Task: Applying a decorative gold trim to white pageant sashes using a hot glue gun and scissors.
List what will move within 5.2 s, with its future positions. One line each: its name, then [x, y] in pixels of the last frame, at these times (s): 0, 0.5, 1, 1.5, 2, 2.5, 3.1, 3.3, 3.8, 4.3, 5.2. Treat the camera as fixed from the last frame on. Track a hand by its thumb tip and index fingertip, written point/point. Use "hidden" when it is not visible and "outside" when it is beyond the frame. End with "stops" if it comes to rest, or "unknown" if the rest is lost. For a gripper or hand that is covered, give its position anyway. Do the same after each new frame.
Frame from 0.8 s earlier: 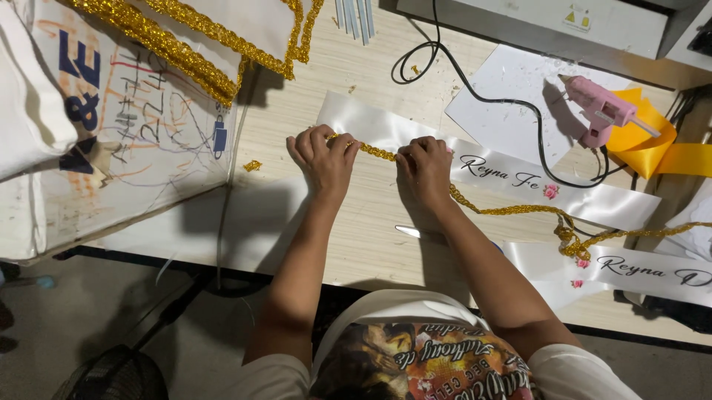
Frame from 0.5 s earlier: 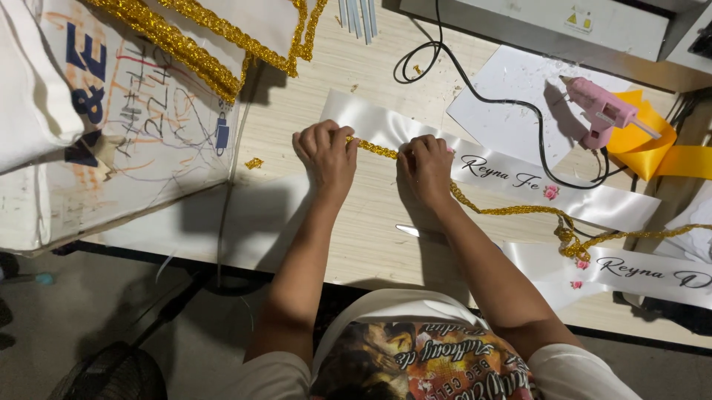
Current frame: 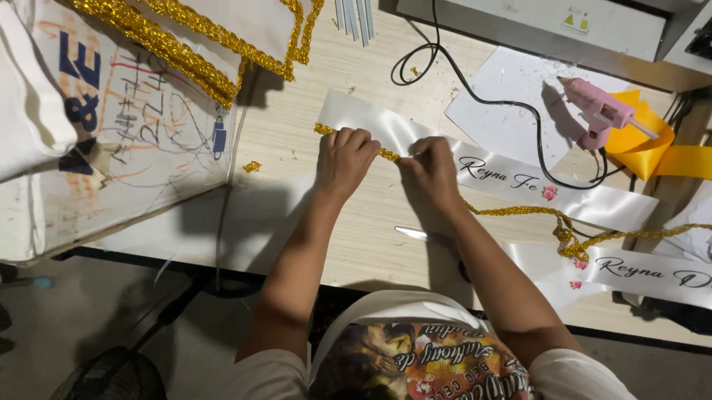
gold braided trim: [477, 211] [479, 211] [477, 210] [477, 212] [461, 201] [490, 210] [476, 211] stops
white satin sash reading Reyna Fe: [486, 170] [486, 169] [485, 168] [485, 169] [500, 175] [483, 168] stops
left hand: [376, 149]/[375, 147] [378, 149]/[377, 143] [378, 148]/[376, 142] [377, 147]/[375, 142] [377, 146]/[376, 142] [379, 144]/[375, 141] [380, 146]/[375, 142] [379, 147]/[375, 142] [376, 145]/[373, 141] [338, 153]/[337, 142] [345, 159]/[340, 140]
right hand: [407, 159]/[418, 150] [402, 145]/[404, 143] [392, 148]/[401, 142] [397, 143]/[399, 142] [467, 143]/[460, 156] [439, 199]/[438, 197] [394, 183]/[389, 168] [397, 180]/[390, 165] [395, 177]/[389, 161] [395, 174]/[386, 160] [393, 175]/[384, 147]

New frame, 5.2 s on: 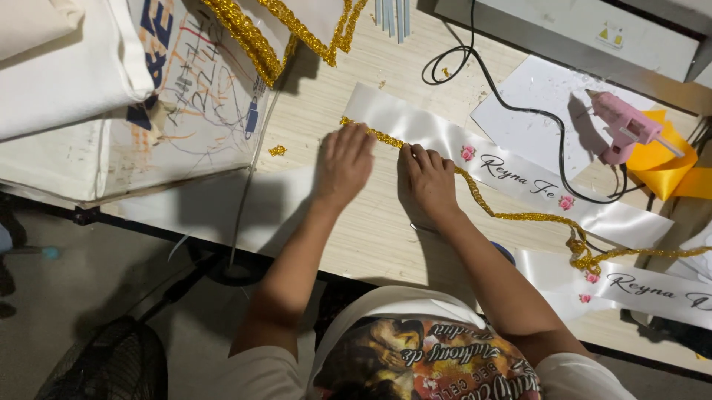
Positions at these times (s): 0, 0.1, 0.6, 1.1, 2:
gold braided trim: [494, 216] [492, 214] [501, 217] [501, 222] [510, 222]
left hand: [369, 152]/[367, 133] [380, 160]/[379, 135] [374, 149]/[372, 136] [338, 122]/[327, 115] [337, 121]/[320, 102]
right hand: [413, 173]/[408, 145] [413, 170]/[408, 144] [451, 185]/[462, 173] [454, 193]/[458, 185] [460, 191]/[465, 185]

